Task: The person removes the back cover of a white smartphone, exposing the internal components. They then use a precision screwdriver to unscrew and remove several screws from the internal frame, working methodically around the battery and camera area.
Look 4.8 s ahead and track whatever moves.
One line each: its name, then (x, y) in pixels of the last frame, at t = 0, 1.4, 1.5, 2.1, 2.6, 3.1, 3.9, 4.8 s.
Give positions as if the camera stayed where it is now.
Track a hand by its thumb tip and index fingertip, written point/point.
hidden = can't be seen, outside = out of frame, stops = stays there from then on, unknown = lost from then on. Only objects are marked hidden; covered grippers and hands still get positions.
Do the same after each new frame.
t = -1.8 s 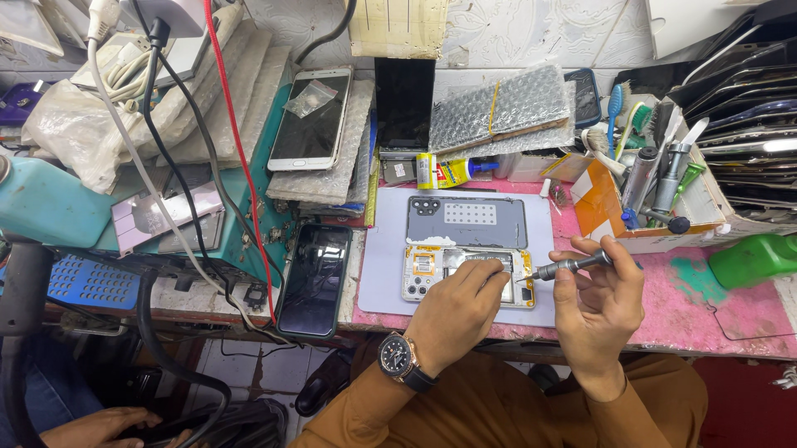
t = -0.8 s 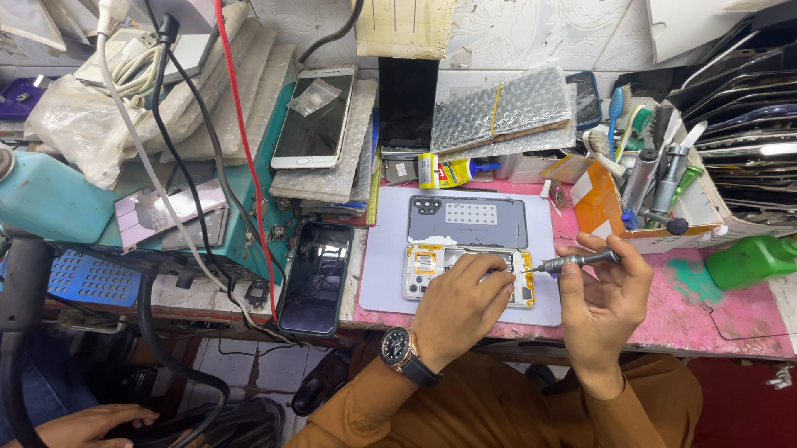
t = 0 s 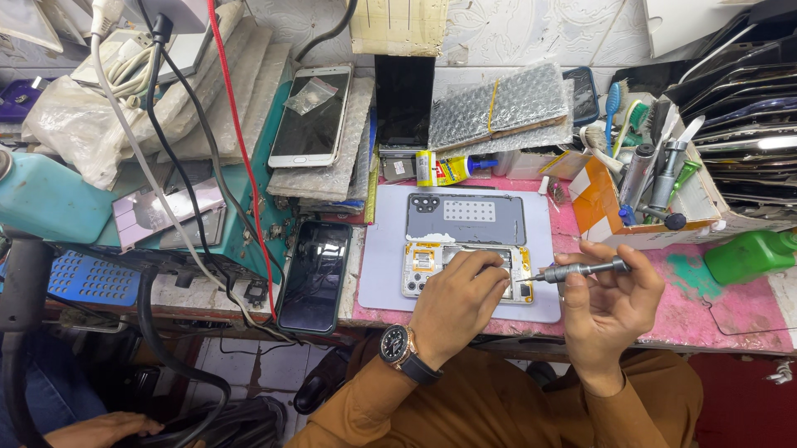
grey metal precision screwdriver: (577, 270) (575, 260) (576, 262) (565, 253) (551, 253) (528, 238) (468, 236) (552, 237)
left hand: (505, 286)/(504, 277) (487, 255)/(485, 253) (474, 238)/(477, 234) (498, 274)/(505, 253) (497, 279)/(505, 254) (498, 278)/(506, 257) (461, 287)/(465, 259) (514, 283)/(521, 262)
right hand: (568, 275)/(617, 247) (571, 266)/(619, 242) (571, 266)/(619, 242) (552, 260)/(588, 241) (542, 259)/(571, 235) (512, 237)/(523, 203) (464, 244)/(462, 206) (560, 251)/(563, 191)

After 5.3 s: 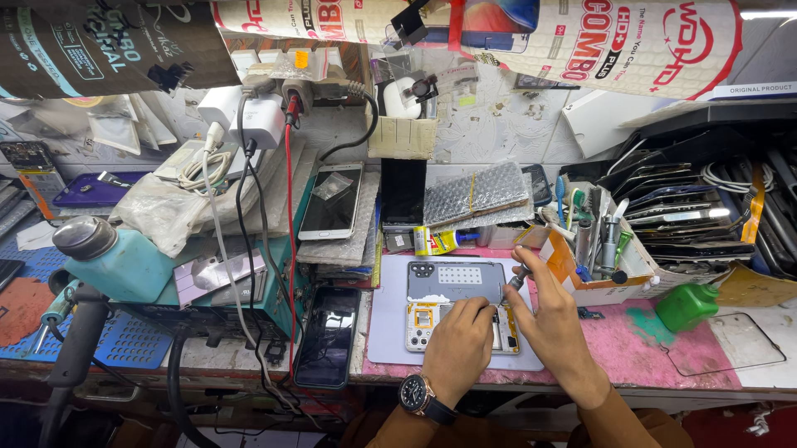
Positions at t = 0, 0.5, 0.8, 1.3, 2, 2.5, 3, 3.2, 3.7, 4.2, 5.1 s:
grey metal precision screwdriver: (516, 281) (518, 287) (523, 290) (523, 293) (545, 308) stops
right hand: (514, 291)/(520, 249) (533, 299)/(528, 252) (523, 293)/(535, 256) (524, 299)/(541, 265) (542, 308)/(563, 279) (538, 307)/(558, 280) (537, 310)/(556, 282) (535, 310)/(554, 282) (550, 316)/(548, 276) (545, 311)/(549, 278) (543, 309)/(557, 280)

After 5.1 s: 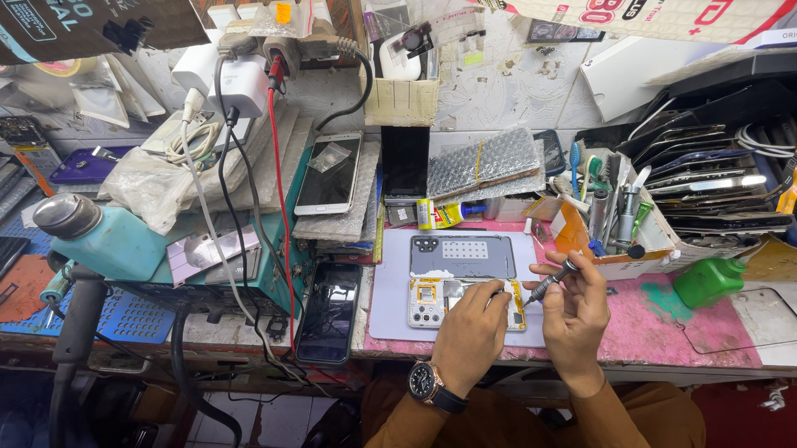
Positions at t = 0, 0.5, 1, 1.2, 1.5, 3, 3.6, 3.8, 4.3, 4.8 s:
grey metal precision screwdriver: (549, 281) (549, 281) (548, 284) (549, 282) (481, 292) (447, 295) stops
left hand: (505, 311)/(506, 295) (504, 311)/(507, 295) (504, 312)/(507, 296) (486, 315)/(491, 296) (443, 329)/(425, 283) (442, 338)/(424, 294) stops
right hand: (553, 284)/(570, 253) (552, 284)/(571, 254) (552, 285)/(572, 255) (548, 285)/(580, 260) (475, 301)/(499, 272) (469, 307)/(454, 271) (446, 299)/(464, 267) (448, 300)/(464, 268) (445, 305)/(461, 276) (440, 306)/(459, 278)

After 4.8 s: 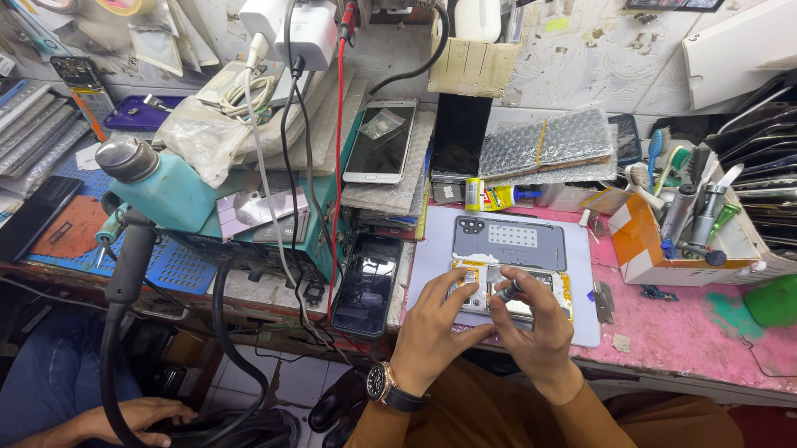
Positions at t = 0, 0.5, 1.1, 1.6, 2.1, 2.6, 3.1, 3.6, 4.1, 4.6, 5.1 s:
grey metal precision screwdriver: (504, 287) (501, 289) (500, 290) (504, 288) (496, 285) (494, 288) (499, 286) (505, 291) (520, 278) (524, 283) (511, 286)
left hand: (488, 329)/(474, 284) (487, 327)/(473, 283) (487, 328)/(473, 285) (490, 330)/(474, 285) (490, 331)/(475, 286) (488, 330)/(474, 287) (491, 333)/(474, 288) (491, 332)/(474, 287) (492, 331)/(474, 287) (475, 306)/(473, 296) (463, 294)/(466, 285)
right hand: (491, 299)/(520, 273) (475, 302)/(512, 270) (501, 299)/(512, 263) (500, 294)/(519, 262) (505, 294)/(505, 254) (504, 300)/(503, 258) (511, 294)/(513, 256) (523, 299)/(525, 261) (519, 282)/(551, 254) (523, 287)/(558, 263) (506, 290)/(530, 262)

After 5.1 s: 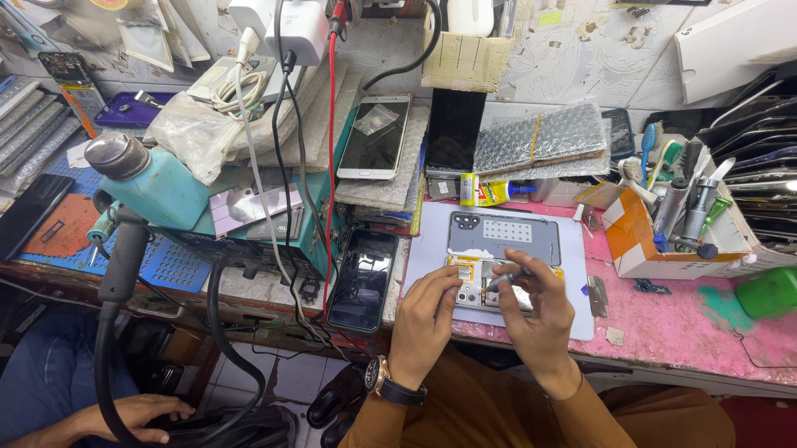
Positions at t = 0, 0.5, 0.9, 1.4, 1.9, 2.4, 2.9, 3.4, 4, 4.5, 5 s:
grey metal precision screwdriver: (504, 280) (496, 269) (487, 276) (494, 277) (499, 276) (513, 273) (510, 273) (511, 273) (554, 265) stops
left hand: (456, 289)/(459, 279) (457, 291)/(460, 282) (457, 292)/(460, 281) (458, 294)/(460, 281) (461, 295)/(460, 282) (463, 295)/(464, 284) (465, 295)/(465, 285) (467, 297)/(467, 286) (483, 298)/(475, 301) (481, 297)/(477, 294) (482, 288)/(471, 285)
right hand: (499, 284)/(523, 256) (506, 276)/(509, 238) (492, 283)/(491, 254) (508, 285)/(506, 253) (516, 285)/(520, 249) (513, 275)/(537, 245) (508, 275)/(531, 245) (510, 276)/(535, 247) (556, 266)/(594, 241) stops

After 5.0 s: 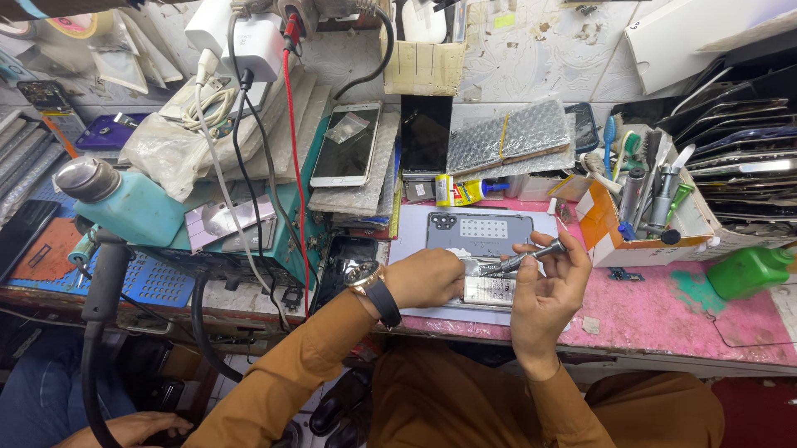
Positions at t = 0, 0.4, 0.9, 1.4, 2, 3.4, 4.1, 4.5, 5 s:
grey metal precision screwdriver: (523, 259) (523, 260) (525, 259) (490, 267) (488, 269) (507, 265) (499, 267) (489, 272) (477, 273)
left hand: (459, 286)/(450, 284) (446, 294)/(451, 284) (452, 238)/(447, 241) (437, 271)/(439, 268) (450, 294)/(446, 291) (452, 292)/(449, 287) (449, 296)/(445, 291) (451, 293)/(445, 288) (453, 286)/(452, 281)
right hand: (527, 259)/(560, 233) (526, 260)/(557, 234) (527, 258)/(559, 233) (489, 270)/(513, 239) (488, 271)/(513, 242) (510, 264)/(540, 239) (501, 266)/(528, 241) (489, 271)/(514, 243) (488, 278)/(492, 246)

